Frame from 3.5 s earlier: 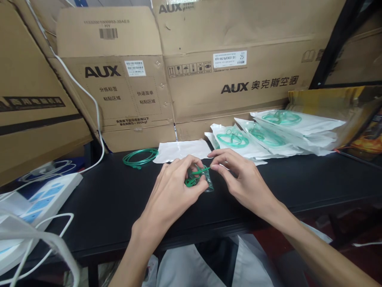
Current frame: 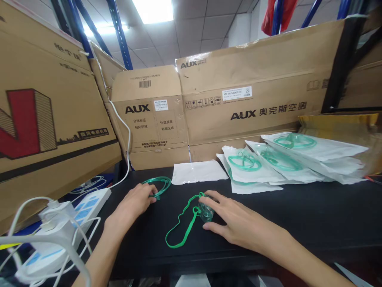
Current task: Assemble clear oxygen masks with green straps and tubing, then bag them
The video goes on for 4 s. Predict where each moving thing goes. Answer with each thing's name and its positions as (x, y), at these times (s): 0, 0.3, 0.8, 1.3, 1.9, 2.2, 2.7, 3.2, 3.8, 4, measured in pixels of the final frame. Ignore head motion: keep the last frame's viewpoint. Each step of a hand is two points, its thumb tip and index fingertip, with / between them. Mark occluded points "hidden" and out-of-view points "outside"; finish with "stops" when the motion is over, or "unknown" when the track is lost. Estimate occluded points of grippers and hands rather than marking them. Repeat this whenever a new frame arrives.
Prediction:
clear oxygen mask with green strap: (206, 210) (225, 210) hidden hidden (239, 209) (239, 209) (239, 209) (239, 209) (239, 209) (228, 209)
coiled green tubing: (155, 187) (167, 204) (187, 209) (184, 211) (185, 225) (185, 225) (188, 217) (192, 216) (191, 213) (191, 211)
left hand: (152, 199)/(155, 196) (179, 218)/(179, 216) (186, 211)/(191, 211) (188, 212)/(189, 216) (183, 213)/(184, 217) (184, 211)/(185, 216) (185, 224)/(188, 222) (191, 222)/(189, 226) (197, 219)/(194, 221) (198, 217)/(195, 219)
right hand: (207, 227)/(199, 200) (229, 224)/(216, 201) (220, 210)/(208, 199) (207, 208)/(201, 212) (186, 273)/(193, 246) (168, 271)/(177, 240) (195, 239)/(191, 242) (196, 239)/(193, 238) (236, 199)/(241, 201) (220, 210)/(230, 207)

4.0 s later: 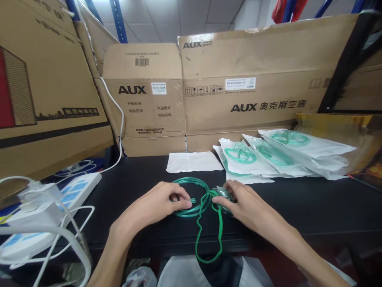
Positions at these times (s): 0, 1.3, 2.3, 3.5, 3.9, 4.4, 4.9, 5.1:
coiled green tubing: (188, 197) (193, 196) (194, 196) (197, 197) (199, 198) (203, 199) stops
left hand: (193, 204)/(189, 205) (203, 196)/(205, 195) (205, 193)/(206, 193) (207, 187)/(210, 189) (211, 185)/(211, 188) (210, 187)/(211, 192) (206, 187)/(211, 191) (205, 188)/(210, 193)
right hand: (215, 198)/(224, 196) (219, 198)/(215, 187) (217, 203)/(213, 190) (217, 189)/(223, 204) (221, 189)/(231, 203) (222, 195)/(234, 208) (219, 193)/(225, 201) (219, 193)/(219, 193)

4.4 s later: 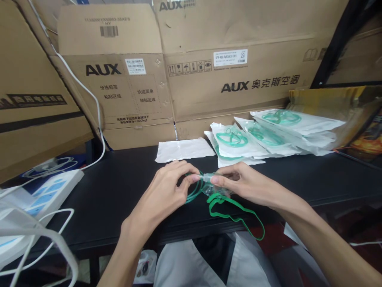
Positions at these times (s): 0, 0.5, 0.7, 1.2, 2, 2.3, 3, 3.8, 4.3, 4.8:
clear oxygen mask with green strap: (215, 185) (215, 181) (214, 180) (213, 176) (209, 170) (209, 172) (212, 180) (217, 180) stops
left hand: (197, 175)/(199, 179) (193, 175)/(199, 178) (193, 176)/(198, 181) (195, 173)/(196, 182) (196, 169)/(195, 184) (192, 168)/(193, 181) (194, 171)/(196, 185) (200, 173)/(202, 174) (201, 177)/(205, 178) (198, 175)/(203, 180)
right hand: (210, 182)/(223, 193) (207, 180)/(215, 187) (207, 180)/(208, 179) (205, 182)/(206, 175) (209, 181)/(207, 168) (207, 181)/(204, 170) (204, 178)/(207, 184) (210, 175)/(223, 188) (213, 176)/(231, 189) (214, 176)/(229, 189)

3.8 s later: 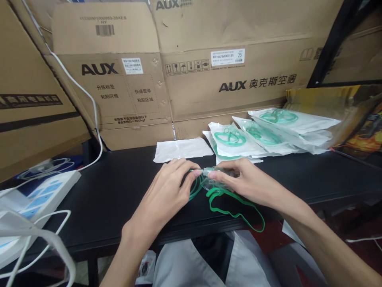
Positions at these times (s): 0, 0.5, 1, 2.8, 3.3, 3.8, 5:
clear oxygen mask with green strap: (215, 179) (216, 182) (217, 182) (210, 180) (213, 175) (217, 170) (207, 142)
coiled green tubing: (192, 186) (193, 187) (196, 185) (176, 187) (185, 197) (195, 209) (207, 175)
left hand: (198, 172)/(200, 174) (199, 176)/(203, 178) (196, 175)/(201, 180) (182, 208)/(186, 205) unknown
right hand: (208, 175)/(221, 187) (211, 176)/(229, 188) (212, 175)/(227, 189) (222, 233)/(207, 225) unknown

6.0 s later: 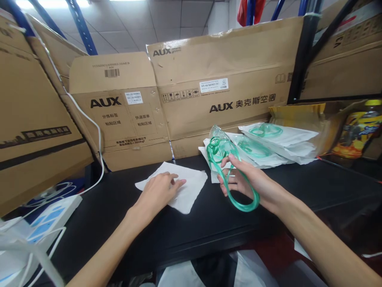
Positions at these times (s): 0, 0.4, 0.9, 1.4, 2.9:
clear oxygen mask with green strap: (220, 143) (213, 150) (196, 173) (191, 194) (183, 189)
coiled green tubing: (235, 180) (234, 183) (233, 196) (237, 203) (206, 205)
white packaging pouch: (173, 185) (171, 184) (169, 188) (171, 190) (176, 198)
left hand: (186, 181)/(181, 180) (192, 200)/(190, 193) (184, 191)/(187, 197) (183, 183)/(187, 188) (203, 196)/(209, 187)
right hand: (229, 156)/(224, 166) (225, 160)/(219, 171) (215, 174)/(220, 190) (212, 191)/(224, 203) (225, 207)/(216, 190)

